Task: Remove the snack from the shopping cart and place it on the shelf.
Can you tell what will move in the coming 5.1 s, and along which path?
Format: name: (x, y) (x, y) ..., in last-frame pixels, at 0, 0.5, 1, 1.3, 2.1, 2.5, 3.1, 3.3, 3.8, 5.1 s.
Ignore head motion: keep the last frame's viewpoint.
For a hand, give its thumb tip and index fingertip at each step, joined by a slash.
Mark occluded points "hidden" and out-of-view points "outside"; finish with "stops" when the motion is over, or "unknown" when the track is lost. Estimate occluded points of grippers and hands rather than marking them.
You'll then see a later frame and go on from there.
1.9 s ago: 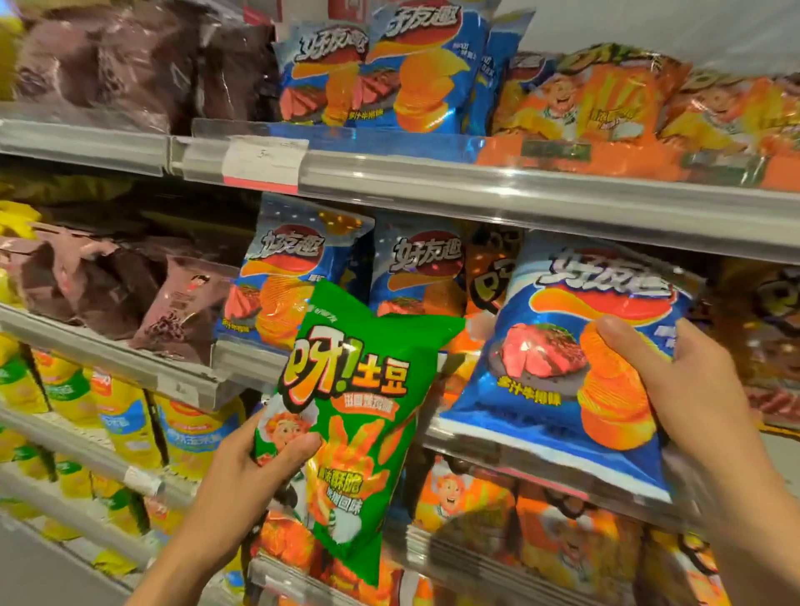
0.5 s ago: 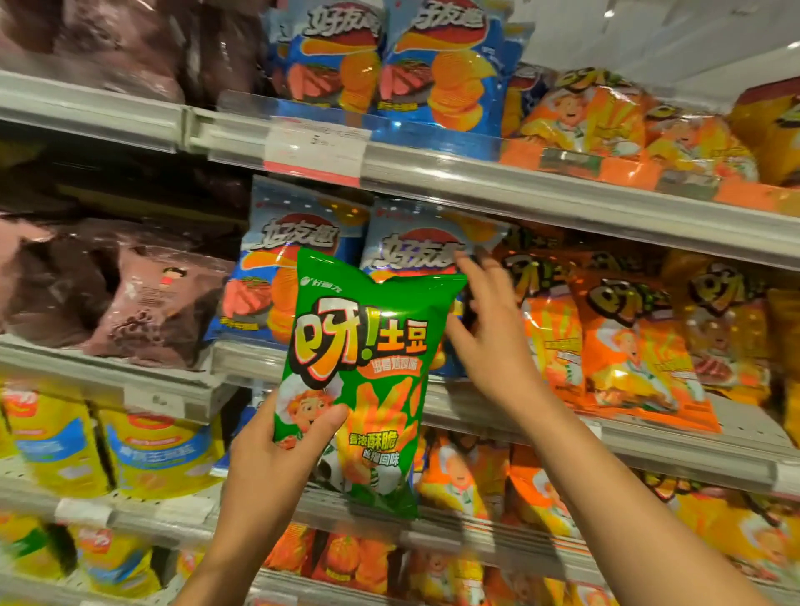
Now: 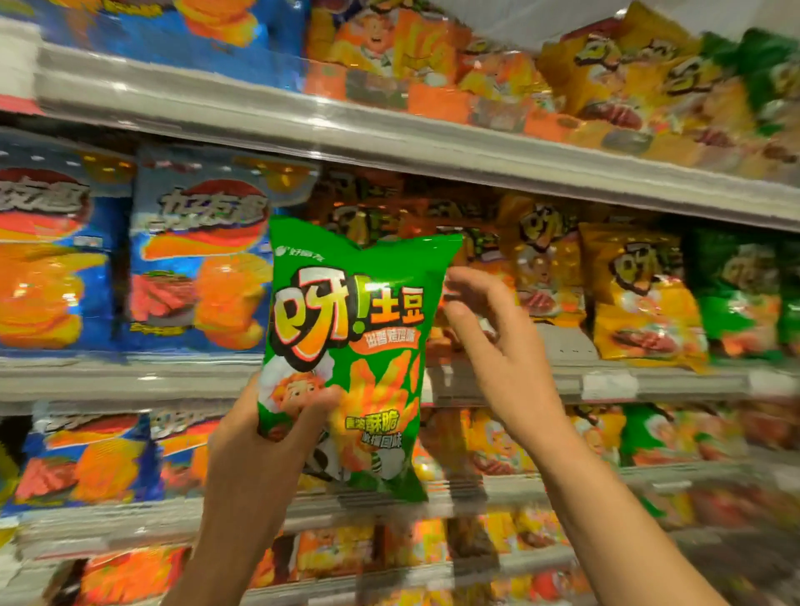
green potato snack bag: (352, 356) (675, 360) outside outside outside outside hidden hidden hidden hidden
left hand: (329, 396)/(321, 382) (757, 398)/(703, 353) outside outside outside outside outside outside outside outside
right hand: (451, 306)/(448, 275) (776, 398)/outside outside outside outside outside outside outside outside outside

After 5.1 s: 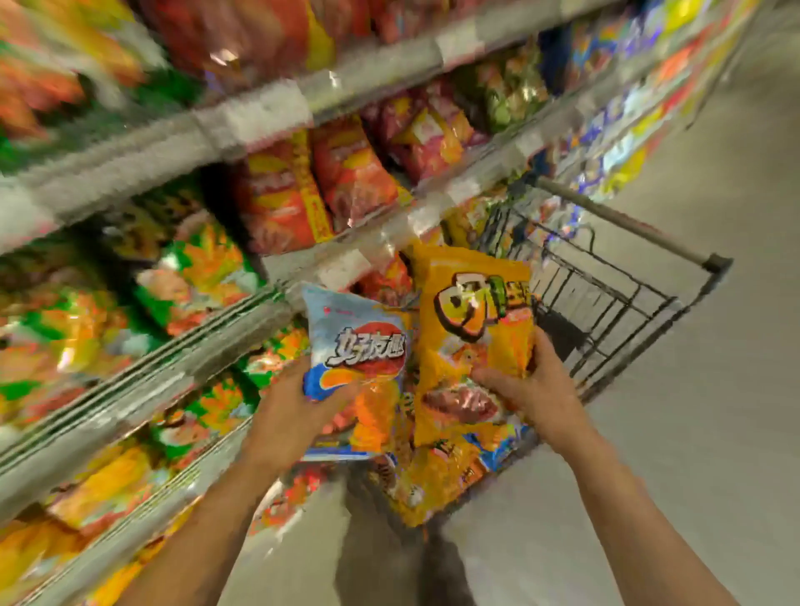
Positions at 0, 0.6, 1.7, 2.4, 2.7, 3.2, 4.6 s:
blue ridged chips bag: (358, 375) outside outside hidden hidden hidden hidden
yellow potato snack bag: (470, 344) hidden outside hidden hidden hidden hidden

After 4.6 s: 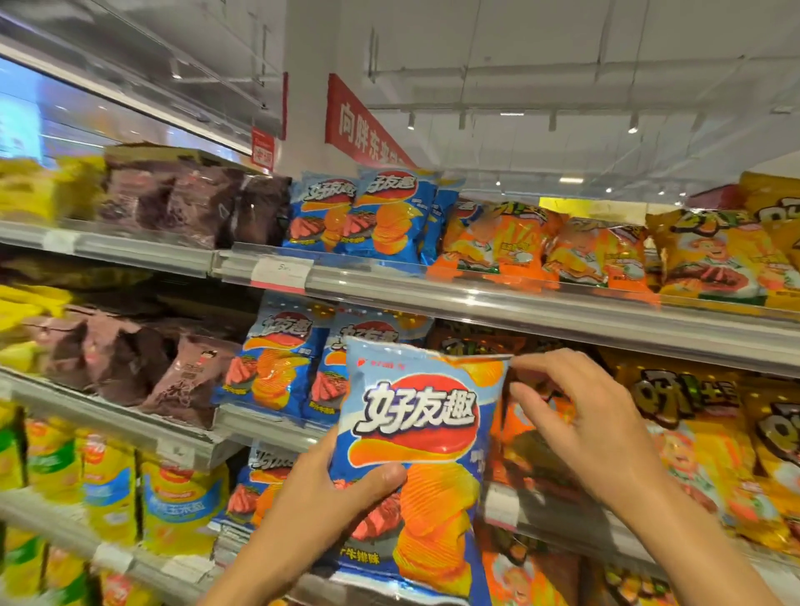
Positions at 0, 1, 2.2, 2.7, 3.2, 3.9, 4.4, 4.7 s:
blue ridged chips bag: (415, 465) (290, 209) hidden hidden hidden hidden hidden hidden
left hand: (391, 469)/(385, 414) (291, 195)/(288, 205) (572, 384)/(589, 323) outside outside unknown
right hand: (511, 383)/(506, 364) (301, 244)/(311, 202) (586, 417)/(630, 363) outside unknown

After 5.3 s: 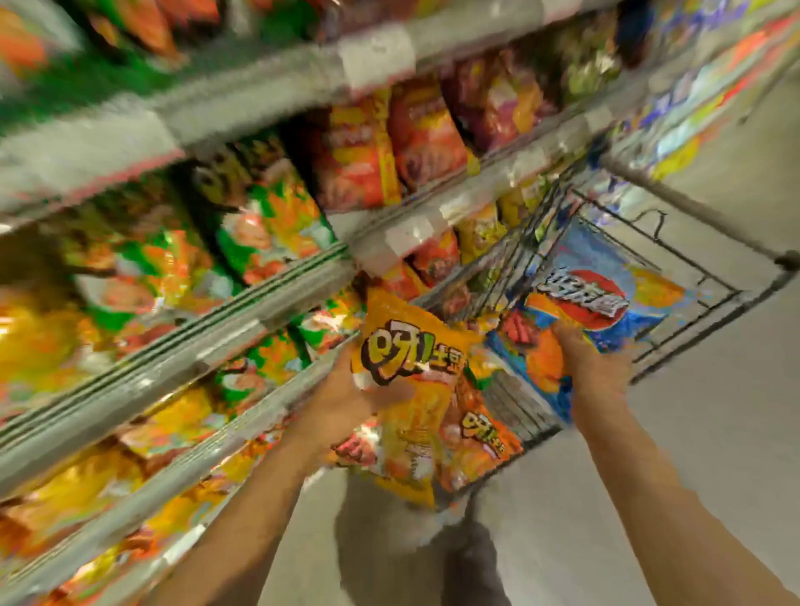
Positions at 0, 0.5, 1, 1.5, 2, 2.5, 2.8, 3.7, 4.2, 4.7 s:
yellow potato snack bag: (402, 397) (273, 471) outside hidden hidden hidden hidden hidden hidden hidden
blue ridged chips bag: (578, 319) (476, 343) (363, 354) hidden hidden hidden hidden hidden hidden hidden
left hand: (401, 383)/(381, 343) (294, 434)/(224, 347) outside unknown
right hand: (552, 329)/(568, 326) (462, 368)/(513, 296) (356, 390)/(363, 304) unknown

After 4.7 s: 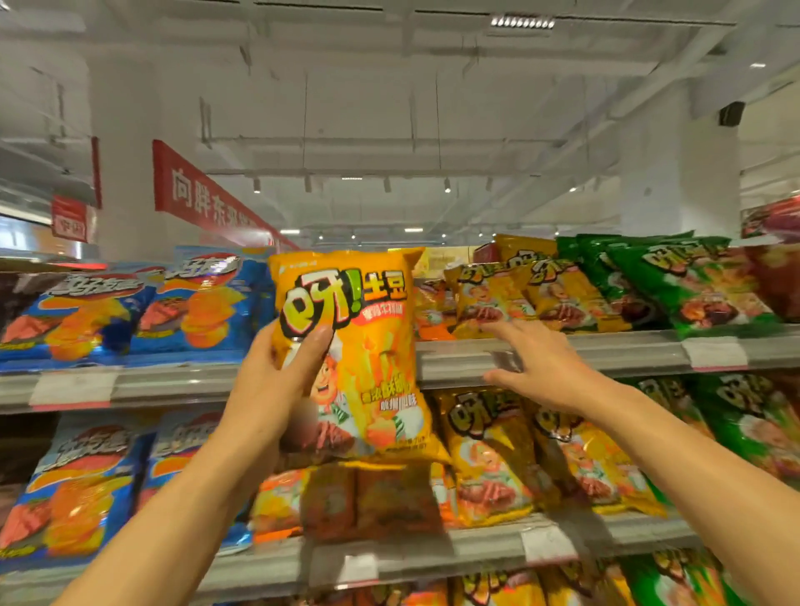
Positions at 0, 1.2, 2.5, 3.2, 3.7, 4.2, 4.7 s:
yellow potato snack bag: (354, 356) (468, 311) hidden hidden hidden hidden hidden
left hand: (340, 317)/(329, 311) (550, 301)/(513, 272) outside outside outside outside outside
right hand: (486, 371)/(485, 321) (575, 342)/(555, 306) outside outside outside outside outside

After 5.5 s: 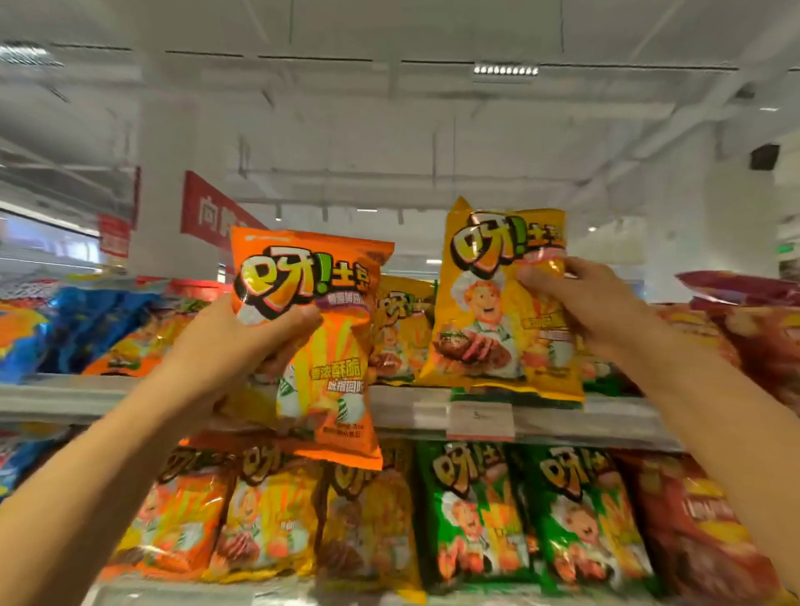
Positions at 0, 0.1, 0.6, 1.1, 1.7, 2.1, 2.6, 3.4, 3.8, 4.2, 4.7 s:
yellow potato snack bag: (504, 304) (467, 300) (411, 337) (382, 337) (381, 345) (381, 345) (381, 345) hidden hidden hidden hidden
orange potato snack bag: (304, 344) (301, 340) (237, 346) (218, 346) (130, 301) (178, 344) (206, 342) hidden hidden hidden hidden
left hand: (314, 308)/(294, 322) (306, 307)/(285, 330) (257, 314)/(262, 313) (238, 311)/(253, 315) (155, 270)/(157, 278) (194, 304)/(210, 326) (203, 325)/(186, 296) outside outside outside outside
right hand: (517, 270)/(520, 265) (475, 268)/(482, 261) (416, 311)/(434, 295) (366, 338)/(388, 306) (200, 351)/(232, 310) (188, 366)/(212, 318) (193, 378)/(219, 341) outside outside outside outside

